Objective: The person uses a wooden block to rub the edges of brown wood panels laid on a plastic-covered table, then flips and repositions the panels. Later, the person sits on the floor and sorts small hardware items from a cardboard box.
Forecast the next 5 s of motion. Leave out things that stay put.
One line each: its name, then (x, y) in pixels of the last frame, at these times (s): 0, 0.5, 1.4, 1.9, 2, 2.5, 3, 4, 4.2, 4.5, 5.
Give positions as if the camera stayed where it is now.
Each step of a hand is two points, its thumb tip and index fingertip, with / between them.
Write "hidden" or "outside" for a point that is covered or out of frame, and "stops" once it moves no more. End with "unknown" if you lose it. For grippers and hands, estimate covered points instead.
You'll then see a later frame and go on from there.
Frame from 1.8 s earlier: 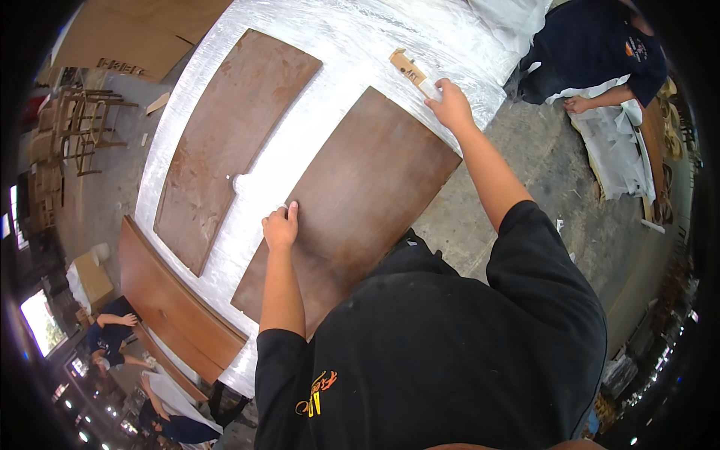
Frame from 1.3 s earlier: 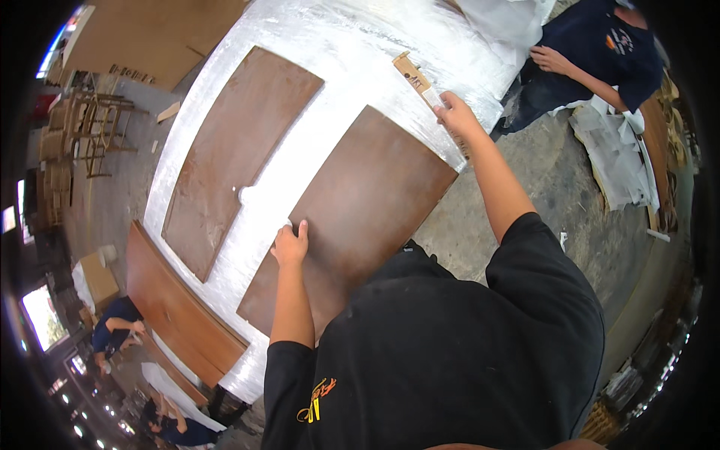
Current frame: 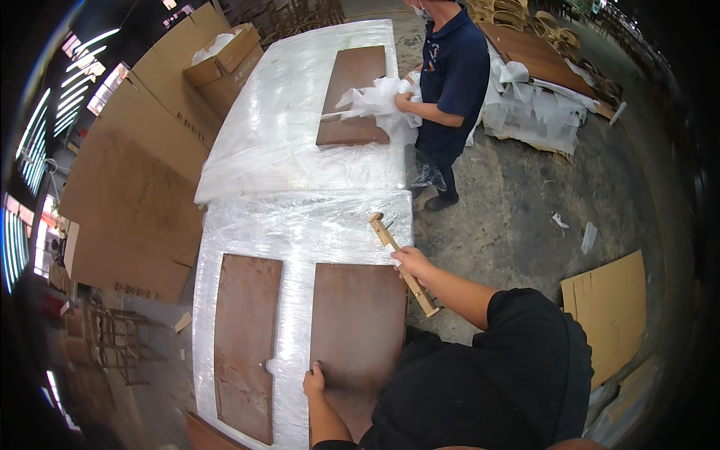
light wooden block with metal pins: (404, 265) (407, 252) (357, 256) (358, 256) (359, 255) (381, 229) (361, 229) (358, 255) stops
left hand: (316, 363)/(313, 372) (315, 362)/(312, 374) (323, 368)/(315, 377) (316, 364)/(316, 378) (318, 365)/(316, 380) (318, 366)/(317, 379) (319, 367)/(320, 381) (315, 368)/(321, 385) (314, 370)/(320, 387) (309, 373)/(317, 384) (306, 374)/(315, 384)
right hand: (392, 254)/(395, 257) (393, 248)/(400, 237) (359, 256)/(354, 249) (361, 257)/(355, 250) (361, 257)/(355, 250) (375, 220)/(383, 206) (373, 222)/(363, 216) (359, 255)/(363, 250) stops

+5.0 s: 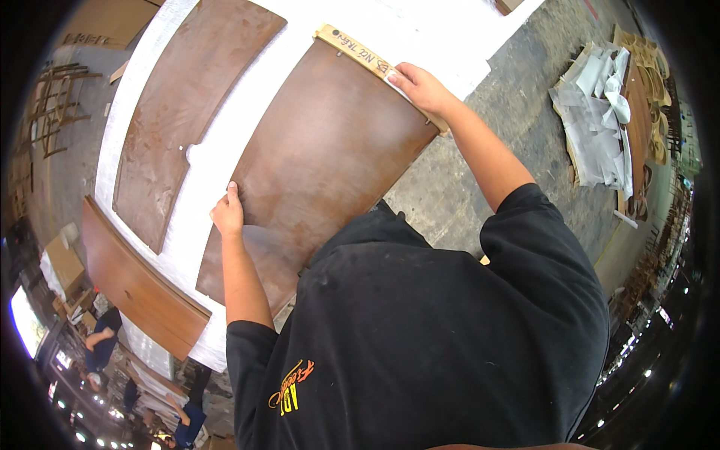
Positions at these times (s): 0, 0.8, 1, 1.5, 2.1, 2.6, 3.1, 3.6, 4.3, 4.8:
light wooden block with metal pins: (387, 73) (392, 72) (400, 65) (421, 55) (265, 297) (249, 305) (254, 287) (247, 283) (246, 275) (247, 268)
brown notched wood panel: (306, 178) (306, 180) (306, 179) (263, 237) (245, 275) (220, 341) (248, 270) (245, 268) (250, 270) (251, 273)
left hand: (232, 183)/(235, 196) (234, 184)/(235, 197) (235, 184)/(235, 196) (221, 213)/(220, 209) (261, 332)/(264, 327) (234, 356)/(233, 349) (238, 319)/(243, 313) (232, 319)/(234, 310) (230, 314)/(232, 306) (234, 308)/(235, 298)
right hand: (390, 77)/(392, 77) (394, 78)/(397, 80) (405, 69)/(407, 68) (403, 86)/(404, 85) (199, 288)/(194, 281) (240, 358)/(230, 367) (211, 258)/(210, 242) (199, 261)/(211, 237) (195, 259)/(211, 240) (199, 262)/(208, 242)

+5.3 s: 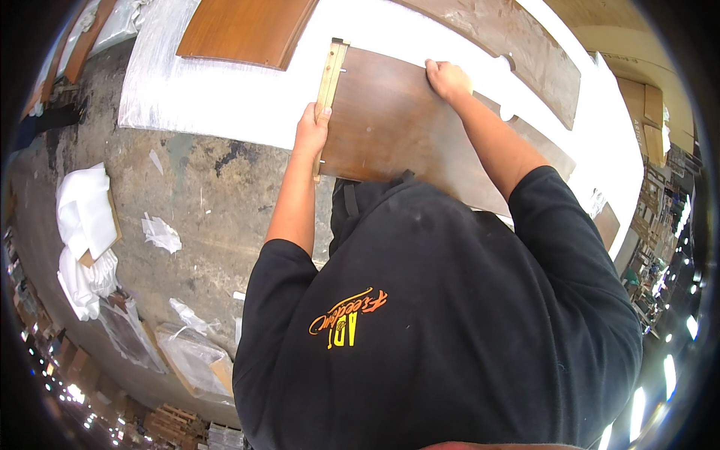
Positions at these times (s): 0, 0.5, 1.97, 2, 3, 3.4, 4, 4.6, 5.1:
light wooden block with metal pins: (325, 101) (323, 101) (522, 137) (534, 147) (601, 197) stops
brown notched wood panel: (450, 141) (449, 135) (516, 160) (516, 160) (483, 146) (482, 138) stops
brown notched wood panel: (512, 32) (512, 32) (512, 32) (512, 32) (512, 32) (509, 40) (501, 46) (536, 46) (519, 21)
left hand: (328, 108)/(322, 107) (330, 107)/(323, 104) (448, 149)/(446, 131) (472, 163)/(476, 141) (315, 101)/(293, 120) (349, 5)/(328, 1) outside outside outside
right hand: (427, 65)/(431, 72) (430, 59)/(431, 66) (460, 119)/(448, 117) (473, 121)/(461, 119) (548, 175)/(549, 187) (566, 121)/(568, 130) (575, 116)/(565, 129) (622, 140)/(614, 132) (609, 101)/(600, 99)

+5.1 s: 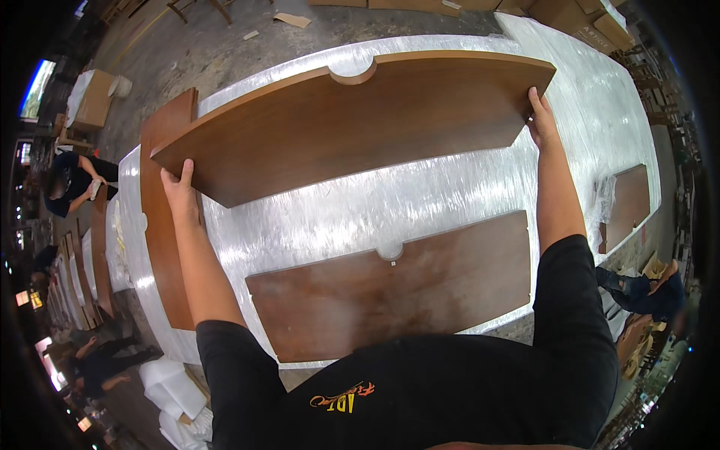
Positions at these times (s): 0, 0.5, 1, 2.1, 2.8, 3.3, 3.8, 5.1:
brown notched wood panel: (360, 124) (385, 257) (389, 299) (401, 282) (401, 277) (367, 276) (358, 278) (270, 192)
left hand: (189, 160)/(176, 151) (228, 260)/(221, 258) (262, 302)/(255, 303) (264, 287)/(251, 293) (285, 338)/(279, 346) (315, 378)/(317, 382) (321, 379)/(326, 382) (290, 312)/(299, 315)
right hand: (535, 89)/(528, 89) (547, 181)/(558, 187) (521, 236)/(534, 240) (523, 225)/(535, 230) (527, 243)/(531, 251) (485, 179)/(486, 171) (423, 254)/(421, 250) (311, 179)/(323, 175)

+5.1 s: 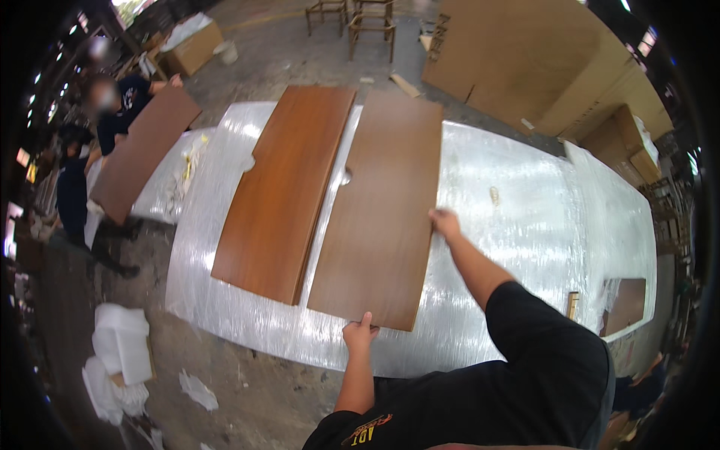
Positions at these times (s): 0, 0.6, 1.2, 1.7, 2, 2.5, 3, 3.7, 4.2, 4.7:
light wooden block with metal pins: (573, 308) (573, 308) (573, 308) (573, 308) (571, 327) (622, 377) (610, 400) (629, 369) (660, 319) (652, 295)
brown notched wood panel: (382, 208) (379, 203) (379, 179) stops
translucent white wrapping scrap: (609, 294) (609, 294) (609, 294) (609, 294) (609, 294) (609, 294) (609, 294) (595, 263) hidden hidden
left hand: (368, 312)/(370, 320) (357, 301)/(358, 312) (409, 343)/(398, 341) (556, 334)/(547, 333) (567, 331)/(558, 327) (606, 386)/(604, 380) (604, 330)/(603, 325) (594, 258)/(585, 256) (615, 300)/(614, 293) (619, 312)/(619, 302)
right hand: (428, 212)/(433, 214) (495, 369)/(504, 361) (484, 429)/(479, 430) outside outside (599, 391)/(598, 388) (600, 396)/(597, 397) (612, 382)/(610, 383) (653, 319)/(649, 319) (645, 297)/(645, 296)

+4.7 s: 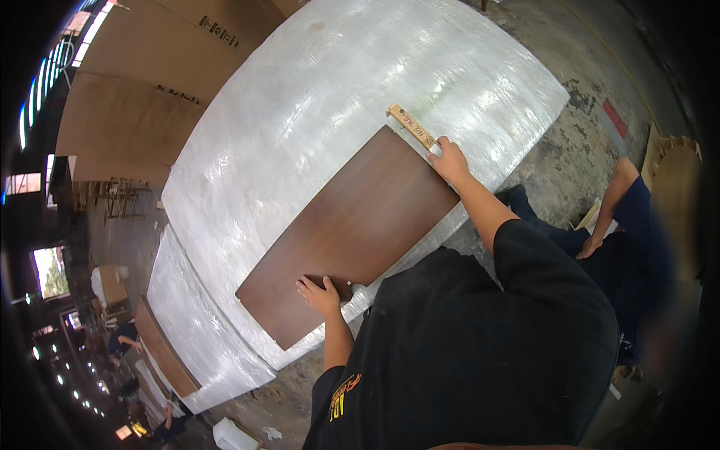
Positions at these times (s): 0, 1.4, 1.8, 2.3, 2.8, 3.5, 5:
light wooden block with metal pins: (431, 144) (425, 152) (438, 142) (462, 136) (449, 112) (425, 155) (449, 147)
left hand: (326, 279)/(302, 278) (330, 277)/(301, 276) (330, 276)/(300, 276) (330, 273)/(301, 273) (333, 274)/(302, 273) (361, 279)/(323, 271) (356, 274)/(330, 263)
right hand: (429, 154)/(439, 142) (423, 154)/(425, 154) (441, 139)/(439, 128) (476, 140)/(464, 130) (446, 111)/(449, 113) (423, 154)/(429, 159) (454, 159)/(453, 145)

